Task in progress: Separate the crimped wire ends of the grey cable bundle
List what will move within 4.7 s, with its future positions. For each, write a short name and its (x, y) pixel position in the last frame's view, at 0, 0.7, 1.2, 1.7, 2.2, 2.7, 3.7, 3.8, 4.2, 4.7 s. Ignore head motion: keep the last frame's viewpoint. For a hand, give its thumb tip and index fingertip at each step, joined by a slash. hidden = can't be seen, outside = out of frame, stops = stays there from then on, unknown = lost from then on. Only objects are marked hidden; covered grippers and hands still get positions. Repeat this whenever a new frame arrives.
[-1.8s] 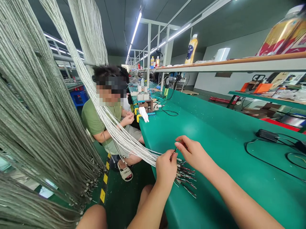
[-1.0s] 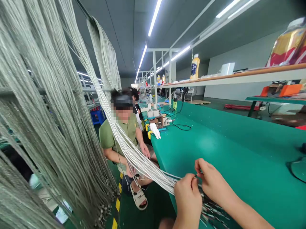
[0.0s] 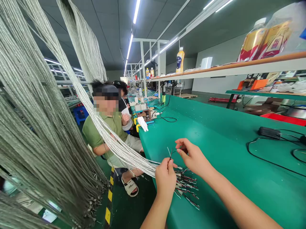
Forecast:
right hand: (178, 148)/(175, 143) (179, 150)/(173, 142) (177, 156)/(169, 149) (181, 163)/(174, 152) (189, 146)/(186, 141) (175, 152)/(174, 144) (176, 149)/(176, 140) (183, 140)/(185, 137) (183, 140)/(184, 142) (171, 155)/(174, 164)

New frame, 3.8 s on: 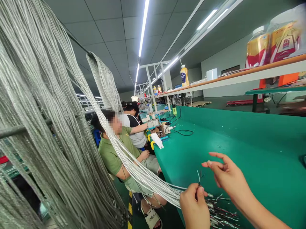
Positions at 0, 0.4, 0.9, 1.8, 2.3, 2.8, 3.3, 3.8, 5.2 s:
left hand: (197, 185)/(204, 192) (197, 184)/(200, 185) (197, 188)/(203, 192) unknown
right hand: (206, 159)/(207, 154) (205, 158)/(208, 161) (195, 177)/(201, 190) (195, 169)/(203, 182) (198, 168)/(207, 184) (196, 166)/(207, 181) (198, 165)/(209, 183) (215, 156)/(223, 170) (191, 175)/(192, 182)

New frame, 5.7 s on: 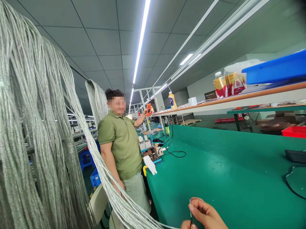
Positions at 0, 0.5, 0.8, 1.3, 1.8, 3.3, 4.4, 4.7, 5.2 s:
grey cable bundle: (131, 213) (141, 217) (143, 219) (142, 219) (142, 221) (146, 214) (142, 217) (143, 217) (141, 220)
right hand: (189, 202)/(194, 214) (192, 198)/(194, 206) (193, 197)/(194, 203) (193, 204)/(190, 209) (191, 207)/(189, 212) (197, 206)/(198, 209) (195, 194)/(200, 202) (195, 205)/(193, 204) (198, 190)/(201, 197)

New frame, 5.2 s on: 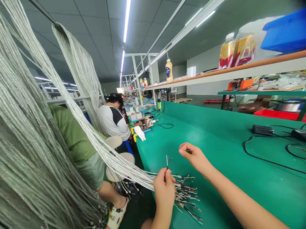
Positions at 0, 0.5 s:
grey cable bundle: (128, 170) (122, 169)
single grey cable with crimped wire ends: (167, 168) (152, 177)
left hand: (168, 169)/(172, 175) (144, 172)/(150, 173)
right hand: (178, 150)/(179, 155) (165, 211)/(159, 172)

